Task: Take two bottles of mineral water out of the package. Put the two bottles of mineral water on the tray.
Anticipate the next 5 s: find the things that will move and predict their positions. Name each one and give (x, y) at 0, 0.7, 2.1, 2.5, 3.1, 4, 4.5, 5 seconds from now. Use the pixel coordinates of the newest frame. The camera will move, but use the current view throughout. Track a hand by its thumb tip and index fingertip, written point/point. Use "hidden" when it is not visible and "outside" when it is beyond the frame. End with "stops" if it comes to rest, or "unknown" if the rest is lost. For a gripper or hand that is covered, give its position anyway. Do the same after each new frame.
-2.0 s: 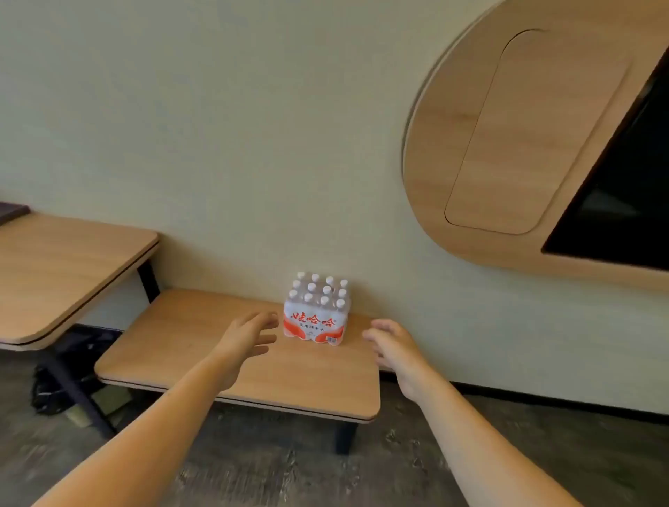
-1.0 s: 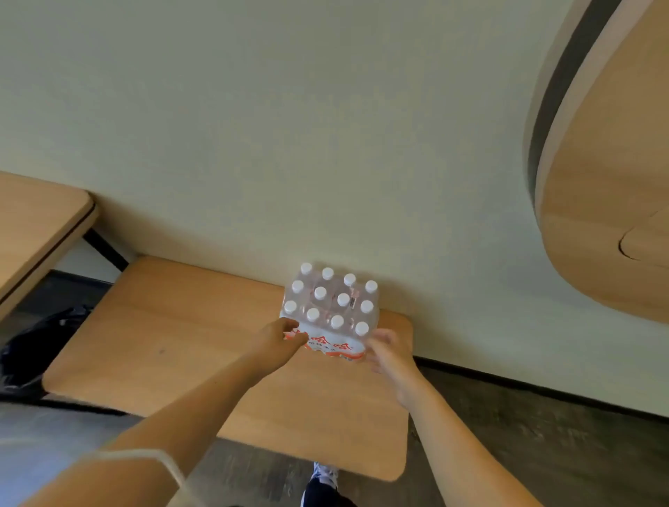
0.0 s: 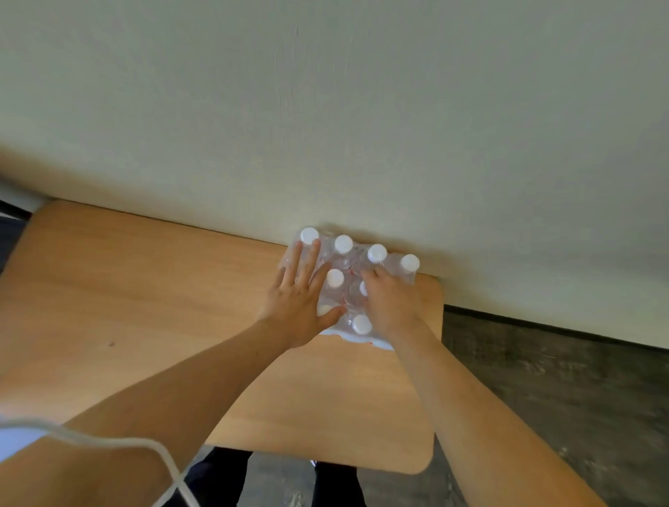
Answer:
clear water bottle with white cap and red-white label: (363, 293) (371, 288) (268, 302) (268, 297) (291, 301) (263, 294) outside hidden
clear water bottle with white cap and red-white label: (333, 285) (333, 285) (333, 285) (344, 273) (364, 295) (339, 263) (135, 352) hidden
left hand: (343, 306)/(324, 257) (345, 310)/(329, 253) (263, 365)/(248, 318) (265, 363)/(250, 314) (289, 369)/(273, 319) (278, 368)/(256, 327) outside unknown
right hand: (367, 291)/(361, 259) (367, 283)/(375, 275) (327, 279)/(320, 259) (351, 273)/(358, 266) (382, 276)/(392, 266) (302, 310)/(324, 266) (65, 479)/(102, 361) unknown

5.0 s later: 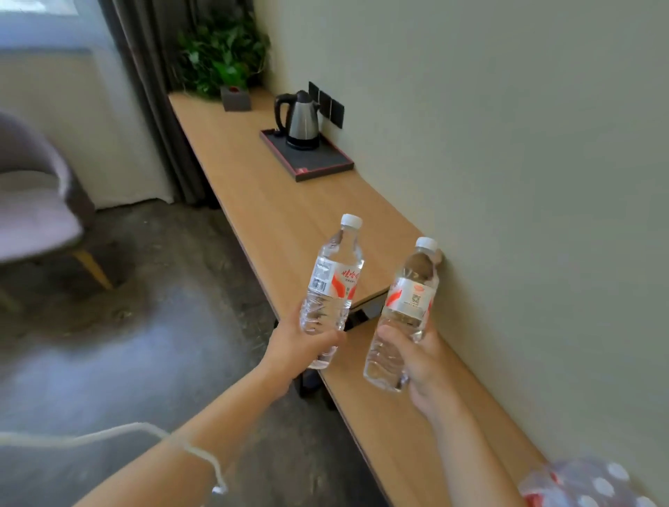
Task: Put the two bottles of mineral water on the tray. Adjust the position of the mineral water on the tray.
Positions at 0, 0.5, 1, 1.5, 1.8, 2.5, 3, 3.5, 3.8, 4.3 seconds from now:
clear water bottle with white cap and red-white label: (331, 291) (220, 207) (203, 146) (217, 113) (244, 116) (293, 134) (331, 131) (332, 136) (332, 129) (324, 117)
clear water bottle with white cap and red-white label: (405, 314) (278, 218) (250, 162) (244, 131) (261, 132) (302, 138) (337, 135) (341, 143) (335, 130) (328, 123)
left hand: (341, 337)/(331, 306) (229, 238)/(221, 220) (209, 168)/(206, 156) (209, 126)/(219, 128) (230, 126)/(241, 130) (277, 140)/(291, 138) (319, 143)/(329, 131) (327, 146)/(336, 130) (323, 135)/(333, 124) (333, 109)/(341, 104)
right hand: (376, 334)/(391, 312) (258, 229)/(275, 216) (231, 166)/(249, 165) (226, 132)/(245, 135) (245, 133)/(262, 135) (288, 135)/(308, 139) (321, 137)/(341, 133) (327, 144)/(345, 141) (327, 130)/(347, 126) (339, 117)/(340, 110)

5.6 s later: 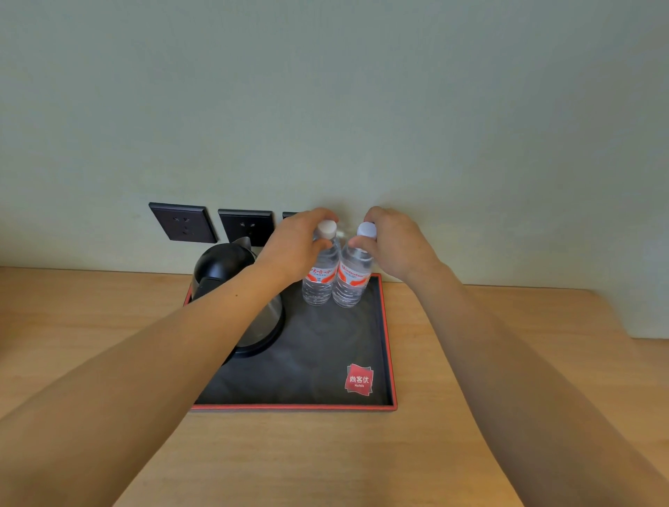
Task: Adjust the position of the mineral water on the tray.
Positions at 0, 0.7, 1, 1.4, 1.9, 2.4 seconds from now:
right hand: (349, 239)/(369, 227) (343, 229)/(373, 225) (362, 244)/(355, 233) (347, 229)/(368, 221) (346, 230)/(360, 223) (356, 236)/(370, 230)

